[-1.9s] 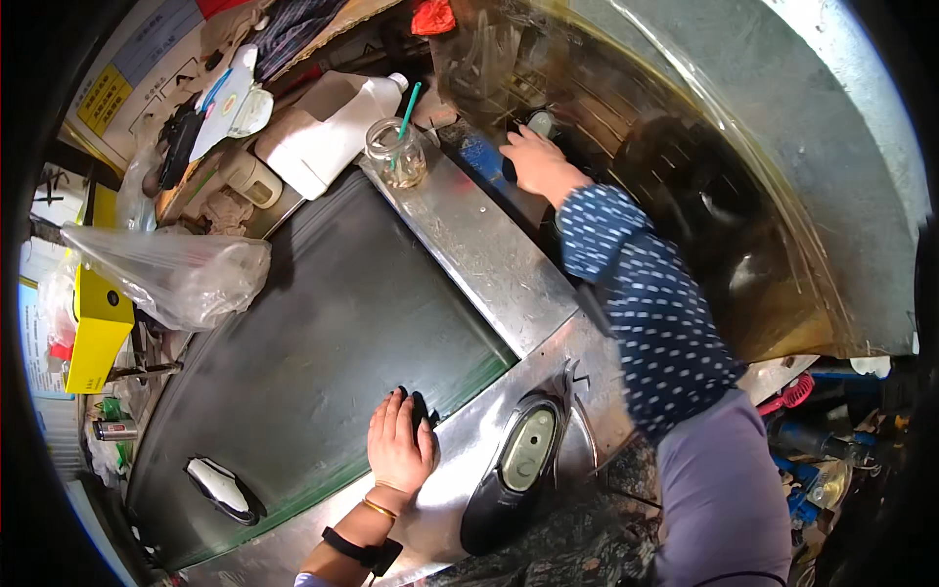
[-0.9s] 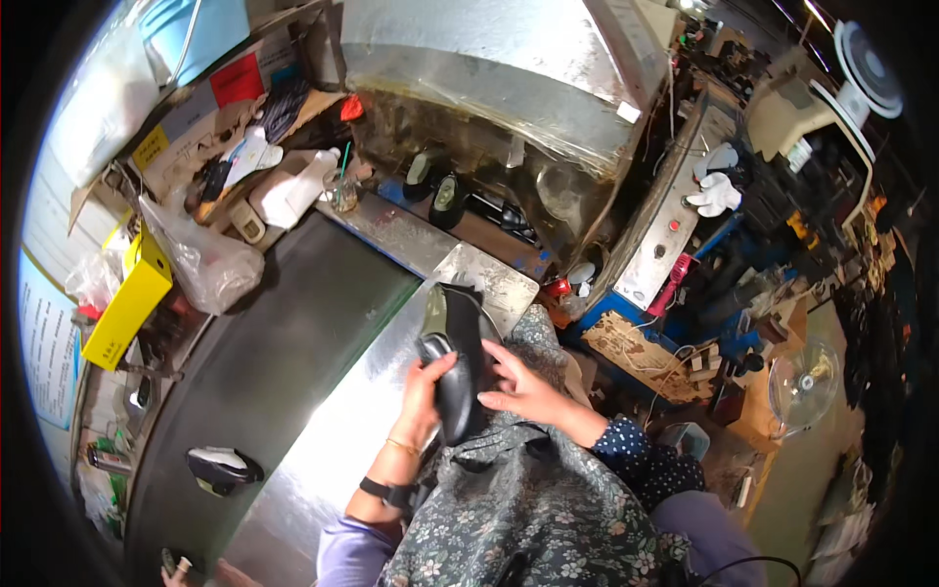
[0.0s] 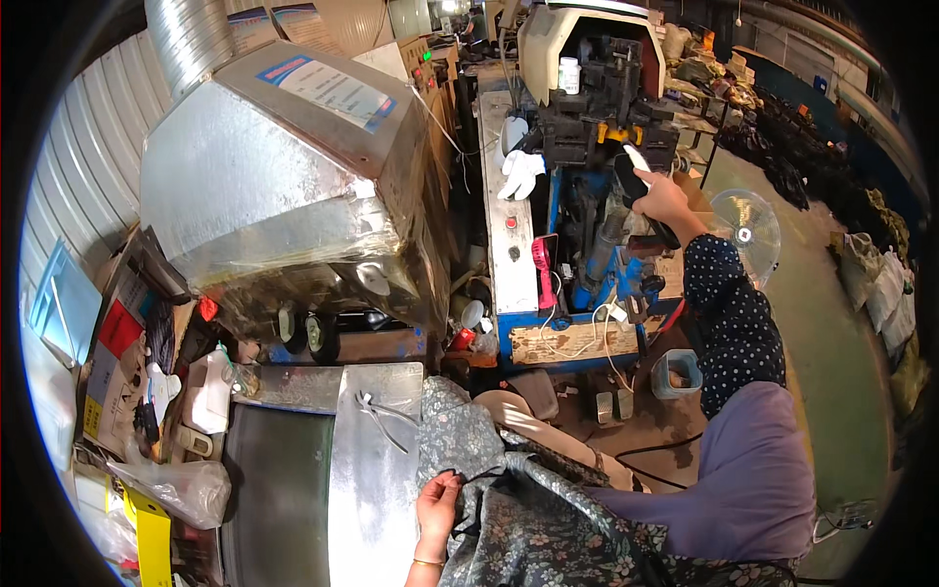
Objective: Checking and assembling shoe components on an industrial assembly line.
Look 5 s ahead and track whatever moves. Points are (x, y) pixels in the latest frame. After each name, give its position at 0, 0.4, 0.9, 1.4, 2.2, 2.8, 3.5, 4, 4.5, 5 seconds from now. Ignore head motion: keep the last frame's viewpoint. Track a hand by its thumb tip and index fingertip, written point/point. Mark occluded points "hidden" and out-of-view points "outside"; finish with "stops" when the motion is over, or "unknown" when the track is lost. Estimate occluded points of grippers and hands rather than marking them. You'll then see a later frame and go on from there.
black shoe on a green last with white insole: (635, 176) (639, 175) (631, 168) (628, 169) (636, 205) stops
black shoe on a green last with white insole: outside outside outside outside (419, 455) (467, 469) (477, 466) (480, 464) (488, 462) (488, 467)
left hand: (453, 482)/(454, 475) (456, 474)/(458, 468) (433, 482)/(432, 477) outside (461, 498)/(409, 459) (442, 435)/(427, 424) (448, 428)/(441, 419) (452, 424)/(437, 416) (457, 420)/(444, 415) (437, 415)/(433, 419)
right hand: (642, 211)/(636, 171) (627, 225)/(630, 182) (632, 190)/(631, 157) (614, 194)/(602, 184) (405, 370)/(402, 355) (451, 434)/(440, 414) (459, 411)/(460, 406) (455, 411)/(457, 406) (462, 405)/(465, 401) (462, 410)/(463, 404)

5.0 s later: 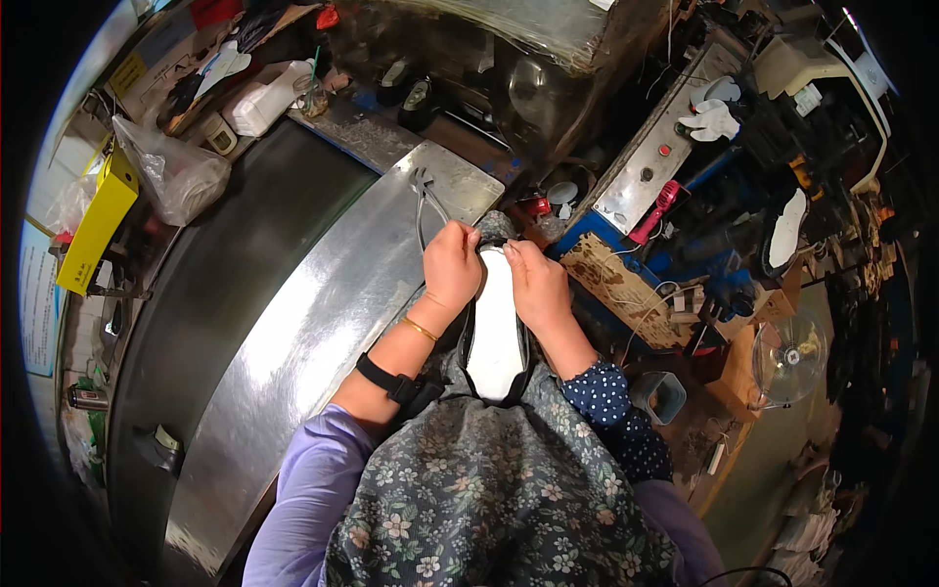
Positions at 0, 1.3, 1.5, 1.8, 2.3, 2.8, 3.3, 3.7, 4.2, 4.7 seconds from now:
black shoe on a green last with white insole: (496, 323) (503, 318) (504, 319) (505, 336) (504, 339) (471, 309) (486, 305) (483, 323) (472, 328) (469, 314)
left hand: (477, 237)/(470, 238) (508, 290)/(494, 240) (512, 272)/(505, 236) (500, 285)/(490, 254) (499, 279)/(490, 250) (447, 238)/(454, 256) (466, 303)/(449, 274) (475, 214)/(512, 238) (470, 247)/(482, 249) (473, 260)/(475, 237)
right hand: (510, 250)/(513, 246) (515, 295)/(516, 266) (538, 311)/(535, 323) (540, 294)/(508, 297) (529, 306)/(512, 314) (486, 293)/(497, 273) (497, 306)/(516, 281) (524, 303)/(517, 291) (486, 239)/(468, 227) (484, 241)/(461, 236)

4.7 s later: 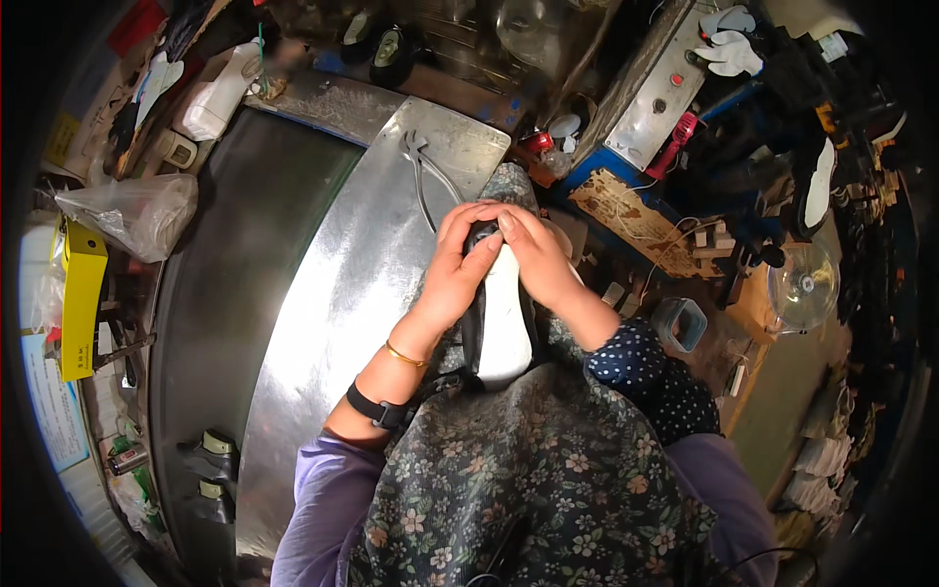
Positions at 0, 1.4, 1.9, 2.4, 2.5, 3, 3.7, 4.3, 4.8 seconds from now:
black shoe on a green last with white insole: (500, 305) (523, 483) (544, 345) (454, 299) (404, 307) (412, 349) (420, 346) stops
metal lasting pliers: (424, 170) (424, 170) (424, 170) (424, 170) (424, 170) (421, 189) (445, 251) (438, 239) (452, 239)
left hand: (495, 243)/(492, 214) (538, 461)/(530, 404) (536, 263)/(554, 238) (475, 327)/(431, 256) (427, 323)/(400, 264) (433, 378)/(399, 331) (438, 375)/(404, 329) (437, 378)/(410, 329) (432, 379)/(404, 333)
right hand: (505, 221)/(477, 217) (518, 501)/(499, 393) (586, 248)/(530, 234) (470, 168)/(433, 183) (430, 177)/(432, 170) (436, 190)/(431, 198) (475, 286)/(483, 291) (469, 283)/(481, 287) (499, 293)/(499, 311)

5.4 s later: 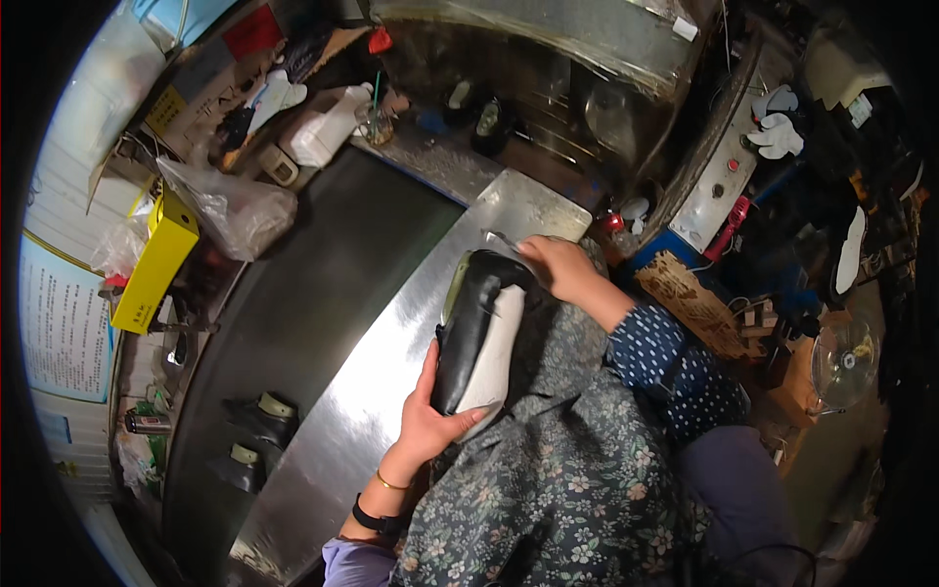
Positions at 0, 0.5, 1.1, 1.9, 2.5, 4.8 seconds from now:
black shoe on a green last with white insole: (481, 338) (567, 204) (513, 132) stops
black shoe on a green last with white insole: (263, 418) (263, 418) (256, 423) (280, 364) (391, 305) (587, 388)
metal lasting pliers: (508, 248) (486, 278) stops
left hand: (488, 413)/(436, 339) (468, 321)/(447, 275) (266, 421)/(258, 438) (287, 385)/(263, 385) (391, 340)/(383, 318) (568, 339)/(555, 306)
right hand: (533, 239)/(533, 248) (623, 206)/(620, 208) (585, 235)/(581, 228) (655, 361)/(651, 354) (564, 311)/(567, 272) (581, 325)/(579, 307)

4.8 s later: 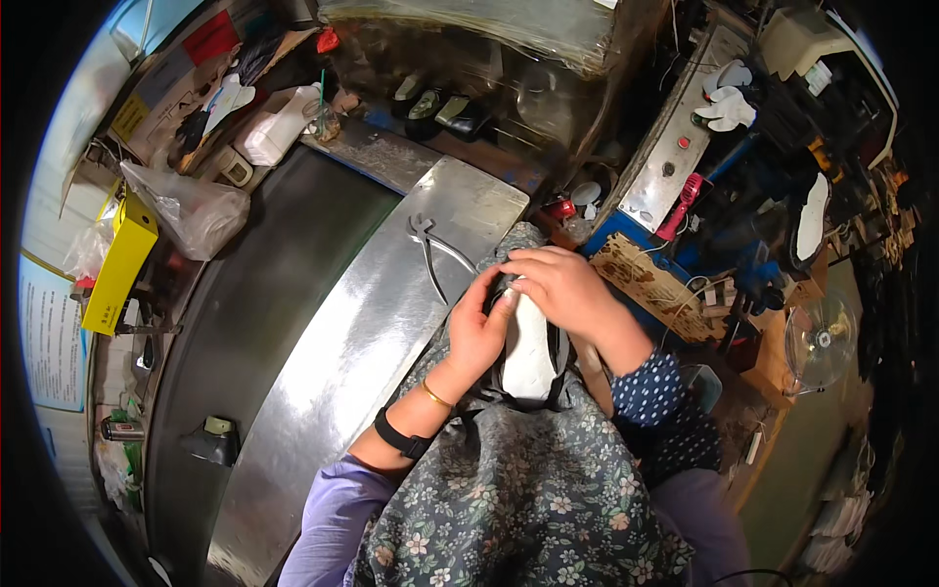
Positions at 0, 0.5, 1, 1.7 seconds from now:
left hand: (512, 299)/(496, 268) (535, 309)/(508, 269) (529, 321)/(493, 259) (534, 279)/(523, 240)
right hand: (520, 280)/(518, 264) (497, 269)/(507, 266) (514, 304)/(508, 264) (558, 307)/(557, 297)

